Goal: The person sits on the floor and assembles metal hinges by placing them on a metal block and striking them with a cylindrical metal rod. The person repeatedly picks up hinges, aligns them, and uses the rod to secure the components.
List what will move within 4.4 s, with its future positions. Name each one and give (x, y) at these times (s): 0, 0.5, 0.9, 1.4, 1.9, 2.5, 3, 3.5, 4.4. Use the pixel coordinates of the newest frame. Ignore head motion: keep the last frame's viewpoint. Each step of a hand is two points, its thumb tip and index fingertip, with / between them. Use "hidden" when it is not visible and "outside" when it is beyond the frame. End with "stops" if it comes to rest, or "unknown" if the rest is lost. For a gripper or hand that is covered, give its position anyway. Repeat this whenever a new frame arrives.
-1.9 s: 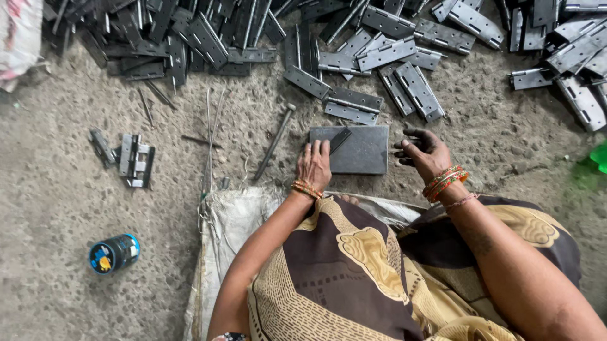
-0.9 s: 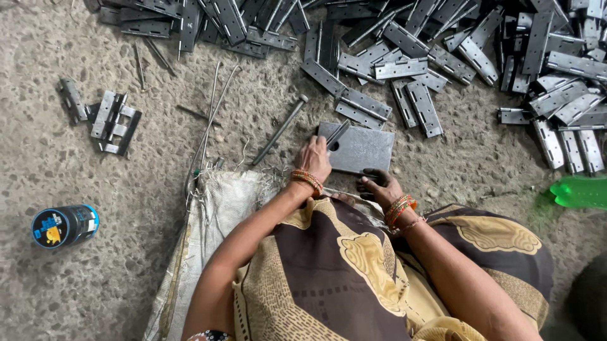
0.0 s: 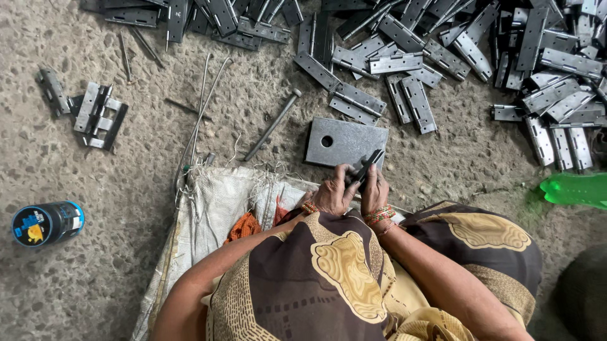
long steel bolt-like rod: (273, 125) (273, 125) (273, 125) (276, 114) (313, 104) (379, 123) (430, 84) (374, 71) (263, 132)
steel hinge: (366, 168) (401, 151) (394, 149) (390, 146) (380, 138) (372, 139) (381, 136) (358, 135) (354, 135)
left hand: (356, 184)/(351, 169) (311, 139)/(305, 134) (262, 142)/(252, 129) (256, 140)/(247, 127) (297, 118)/(285, 122) (347, 129)/(360, 111) (382, 115)/(385, 99) (357, 118)/(356, 114) (316, 132)/(322, 124)
right hand: (375, 167)/(363, 165) (397, 141)/(403, 144) (386, 145)/(401, 145) (387, 147)/(400, 139) (376, 145)/(384, 139) (373, 146)/(380, 142) (380, 142)/(388, 137) (361, 142)/(368, 136) (362, 142)/(368, 139)

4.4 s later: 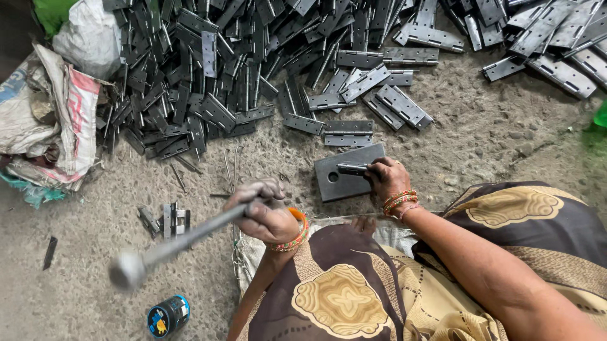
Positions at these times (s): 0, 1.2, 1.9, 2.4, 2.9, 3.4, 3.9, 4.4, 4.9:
long steel bolt-like rod: (190, 237) (333, 176) (340, 188) (289, 175) (322, 169) (333, 178) (334, 186) (340, 192) (325, 194)
steel hinge: (355, 170) (357, 173) (356, 174) (371, 166) (373, 165) (370, 161) stops
left hand: (262, 206)/(266, 197) (327, 199)/(321, 208) (334, 212)/(326, 213) (297, 197)/(299, 193) (315, 194)/(313, 199) (328, 202)/(320, 207) (329, 201)/(321, 207) (331, 208)/(323, 213) (321, 215)/(309, 218)
right hand: (365, 172)/(369, 167) (367, 176)/(369, 172) (370, 178)/(374, 169) (380, 171)/(395, 163) (380, 171)/(397, 163) (380, 171)/(395, 163) (380, 168)/(390, 159) stops

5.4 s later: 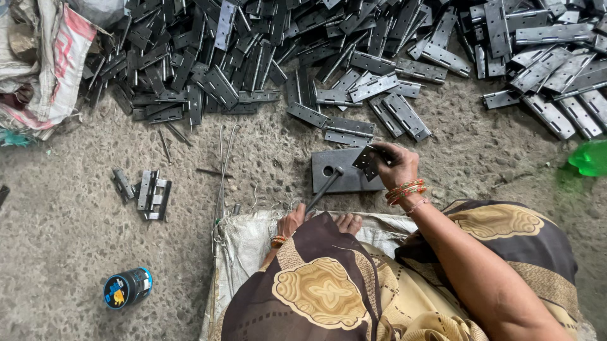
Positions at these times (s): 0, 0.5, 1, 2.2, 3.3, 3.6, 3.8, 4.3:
long steel bolt-like rod: (322, 190) (298, 128) (357, 160) (240, 174) (240, 191) stops
steel hinge: (372, 161) (363, 157) (365, 161) (367, 171) (282, 174) (263, 184) stops
steel hinge: (349, 132) (349, 132) (349, 132) (349, 132) (349, 132) (349, 132) (349, 132) (352, 146)
left hand: (309, 213)/(302, 214) (290, 161)/(295, 162) (343, 180)/(341, 180) (240, 189)/(237, 192) (280, 188)/(273, 186) (310, 184)/(307, 179) (326, 159)/(328, 153) (342, 138)/(346, 130)
right hand: (372, 154)/(373, 143) (363, 158)/(366, 146) (365, 159)/(364, 146) (373, 162)/(378, 161) (391, 162)/(392, 153) (396, 147)/(397, 139) stops

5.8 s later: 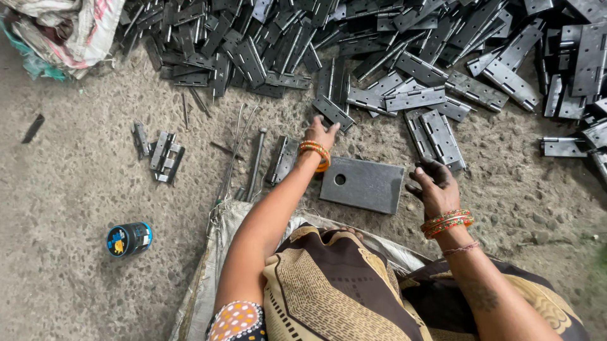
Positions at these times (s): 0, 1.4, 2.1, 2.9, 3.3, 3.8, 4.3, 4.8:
long steel bolt-like rod: (256, 165) (246, 151) (246, 146) (303, 154) (273, 140) (307, 162) (250, 115) (311, 161)
steel hinge: (333, 113) (382, 166) (349, 149) (344, 158) (337, 162) (331, 165) stops
left hand: (338, 125)/(320, 117) (264, 167)/(260, 162) (255, 164)/(249, 164) (313, 170)/(311, 170) (286, 157)/(288, 156) (310, 178)/(307, 181) (275, 154)/(278, 151) (315, 177)/(309, 179)
right hand: (419, 170)/(422, 160) (387, 171)/(401, 151) (370, 149)/(363, 138) (366, 154)/(368, 147) (361, 168)/(364, 160) (357, 170)/(361, 165) (356, 171)/(360, 167) (349, 177)/(362, 163)

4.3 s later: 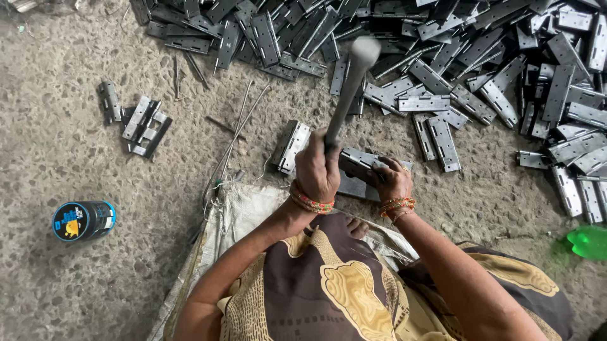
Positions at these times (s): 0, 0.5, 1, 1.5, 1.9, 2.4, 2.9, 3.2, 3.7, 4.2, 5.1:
long steel bolt-like rod: (345, 102) (330, 158) (334, 164) (370, 170) (362, 171) (343, 179) (327, 150) (341, 81) (393, 173) (205, 329) (390, 160)
steel hinge: (361, 165) (360, 165) (388, 180) (387, 185) (389, 185) (385, 187) (393, 166) (387, 166) (381, 170) (371, 167) (366, 164)
left hand: (331, 147)/(328, 145) (320, 174)/(311, 176) (326, 179)/(322, 174) (342, 191)/(338, 187) (340, 187)/(331, 188) (328, 194)/(317, 192) (318, 169)/(310, 174) (338, 148)/(338, 142) (375, 190)/(369, 184) (282, 278)/(279, 235) (371, 183)/(369, 172)
right hand: (371, 172)/(374, 168) (363, 177)/(377, 164) (393, 187)/(406, 181) (392, 189)/(403, 189) (394, 187)/(405, 187) (386, 188)/(389, 190) (390, 171)/(391, 168) (383, 172)/(386, 162) (381, 177)/(381, 163) (374, 178)/(375, 161) (368, 177)/(367, 162)

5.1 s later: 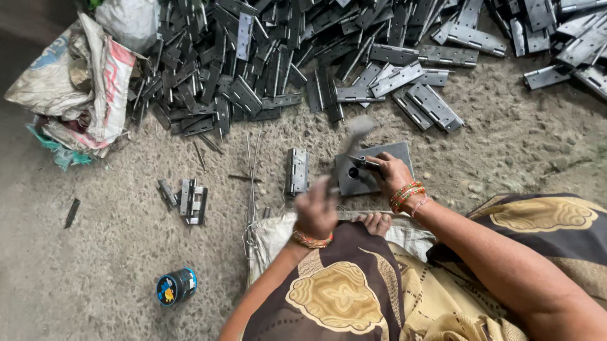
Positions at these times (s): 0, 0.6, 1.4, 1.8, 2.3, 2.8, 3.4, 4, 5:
long steel bolt-like rod: (345, 159) (109, 318) (297, 183) (325, 170) (318, 200) (321, 181) (264, 189) (269, 195) (269, 195)
steel hinge: (365, 165) (362, 172) (361, 177) (393, 169) (403, 164) (404, 171) (365, 189) (290, 178) (301, 195)
left hand: (335, 185)/(332, 176) (168, 288)/(191, 259) (304, 200)/(305, 195) (320, 200)/(321, 201) (325, 203)/(325, 194) (319, 197)/(313, 203) (282, 196)/(275, 193) (291, 192)/(286, 186) (332, 259)/(325, 241)
right hand: (373, 175)/(365, 163) (369, 175)/(363, 164) (370, 182)/(363, 168) (397, 165)/(403, 157) (413, 158)/(421, 144) (413, 160)/(422, 147) (376, 180)/(380, 170) (370, 182)/(369, 171) (471, 148)/(470, 141)

